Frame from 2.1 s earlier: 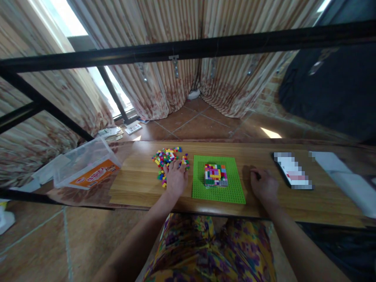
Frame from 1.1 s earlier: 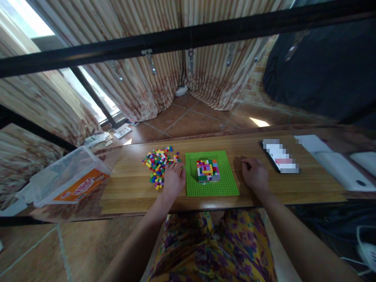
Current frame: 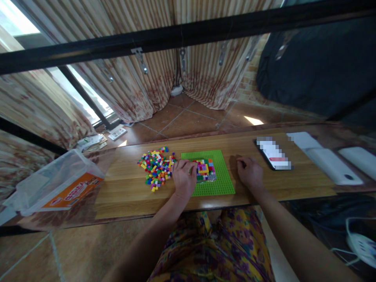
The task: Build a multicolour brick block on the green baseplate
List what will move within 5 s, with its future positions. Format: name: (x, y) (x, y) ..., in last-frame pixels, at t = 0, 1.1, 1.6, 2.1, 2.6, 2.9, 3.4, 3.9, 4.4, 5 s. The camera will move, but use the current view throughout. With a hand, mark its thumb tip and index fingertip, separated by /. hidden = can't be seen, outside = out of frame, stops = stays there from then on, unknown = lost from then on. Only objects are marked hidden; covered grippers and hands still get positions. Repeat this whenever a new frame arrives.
left hand: (195, 166)/(196, 166) (195, 165)/(198, 166) (195, 165)/(198, 165) (185, 175)/(188, 173) (156, 185)/(154, 181) (157, 183)/(158, 180) (154, 180)/(155, 177) (151, 180)/(154, 180) (154, 178)/(158, 179) (147, 177)/(151, 176)

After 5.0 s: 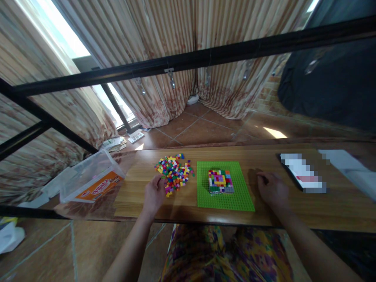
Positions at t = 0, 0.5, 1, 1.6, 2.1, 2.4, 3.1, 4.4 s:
blue brick: hidden hidden hidden (161, 186) (156, 183) (158, 183) (157, 182) (197, 183)
left hand: (164, 180)/(167, 180) (161, 180)/(165, 177) (159, 185)/(162, 177) (161, 187)/(161, 185) (160, 186)/(158, 185) (161, 185)/(160, 186) (160, 184)/(160, 184) (198, 187)/(200, 185)

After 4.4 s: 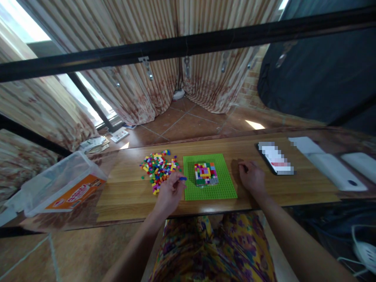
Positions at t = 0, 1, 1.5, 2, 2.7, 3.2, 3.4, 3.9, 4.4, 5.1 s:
blue brick: (183, 179) (198, 177) (197, 176) (198, 175) hidden hidden hidden hidden hidden hidden
small magenta brick: hidden hidden hidden hidden hidden hidden hidden (154, 193) (157, 189) (198, 177)
left hand: (184, 182)/(186, 180) (195, 179)/(198, 178) (197, 178)/(196, 180) (198, 180)/(198, 178) (199, 171)/(198, 174) (198, 172)/(198, 177) (183, 178)/(186, 182) (154, 198)/(155, 196) (157, 193)/(160, 191) (198, 179)/(201, 179)

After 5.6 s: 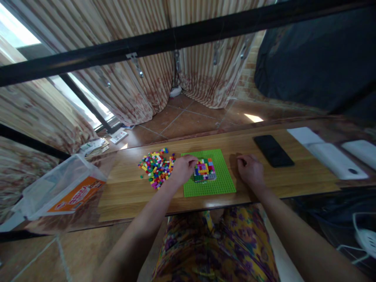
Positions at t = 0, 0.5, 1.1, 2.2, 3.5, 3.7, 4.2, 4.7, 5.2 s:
small red brick: hidden hidden hidden hidden hidden hidden (174, 156) (184, 144) (203, 157)
left hand: (195, 162)/(200, 163) (193, 162)/(200, 162) (194, 162)/(199, 161) (186, 165)/(191, 163) (134, 179)/(136, 174) (134, 178)/(136, 174) (134, 178)/(136, 173) (134, 177)/(136, 172) (137, 178)/(136, 174)
right hand: (240, 160)/(237, 159) (240, 160)/(237, 159) (239, 160)/(237, 159) (239, 160)/(237, 159) (173, 167)/(169, 167) (175, 170)/(172, 168) (177, 156)/(174, 157) (184, 147)/(181, 147) (205, 158)/(201, 158)

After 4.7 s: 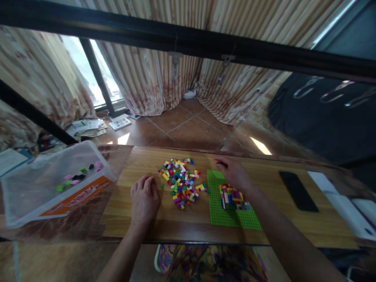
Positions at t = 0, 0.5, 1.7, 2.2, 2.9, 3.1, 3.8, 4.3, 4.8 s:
small red brick: (218, 162) (240, 184) (234, 199) hidden hidden hidden hidden hidden hidden
yellow brick: (200, 187) (200, 187) (200, 187) (200, 187) (200, 187) (200, 187) (200, 196) (195, 207) (200, 208)
left hand: (154, 186)/(155, 179) (158, 188)/(154, 181) (160, 205)/(154, 195) (159, 206)/(154, 196) (159, 206)/(154, 196) (159, 206)/(154, 196) (159, 206)/(155, 196) (191, 215)/(191, 204) (205, 216)/(206, 214)
right hand: (218, 165)/(213, 163) (243, 185)/(236, 183) (236, 200)/(233, 198) (239, 198)/(233, 194) (232, 210)/(231, 188) (229, 207)/(226, 190) (202, 199)/(201, 199) (201, 211)/(193, 203) (207, 211)/(200, 208)

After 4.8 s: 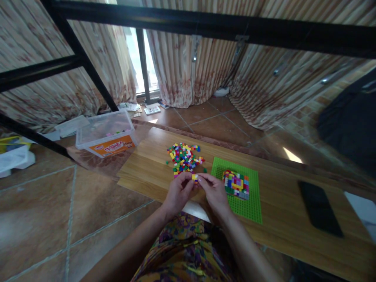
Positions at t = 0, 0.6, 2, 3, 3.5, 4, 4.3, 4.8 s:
yellow brick: (194, 177) (200, 179) (201, 185) (201, 186) (202, 185) (201, 186) (201, 185) (199, 183)
small pale pink brick: (199, 178) (205, 177) (243, 178) (237, 176) (239, 176) hidden hidden hidden
left hand: (196, 181)/(197, 181) (201, 183)/(200, 185) (200, 188)/(201, 188) stops
right hand: (198, 177)/(194, 176) (208, 176)/(203, 177) (245, 179)/(238, 179) (239, 175)/(236, 175) (240, 175)/(236, 175) (238, 176)/(236, 176) (238, 176)/(236, 176) (227, 180)/(222, 178)

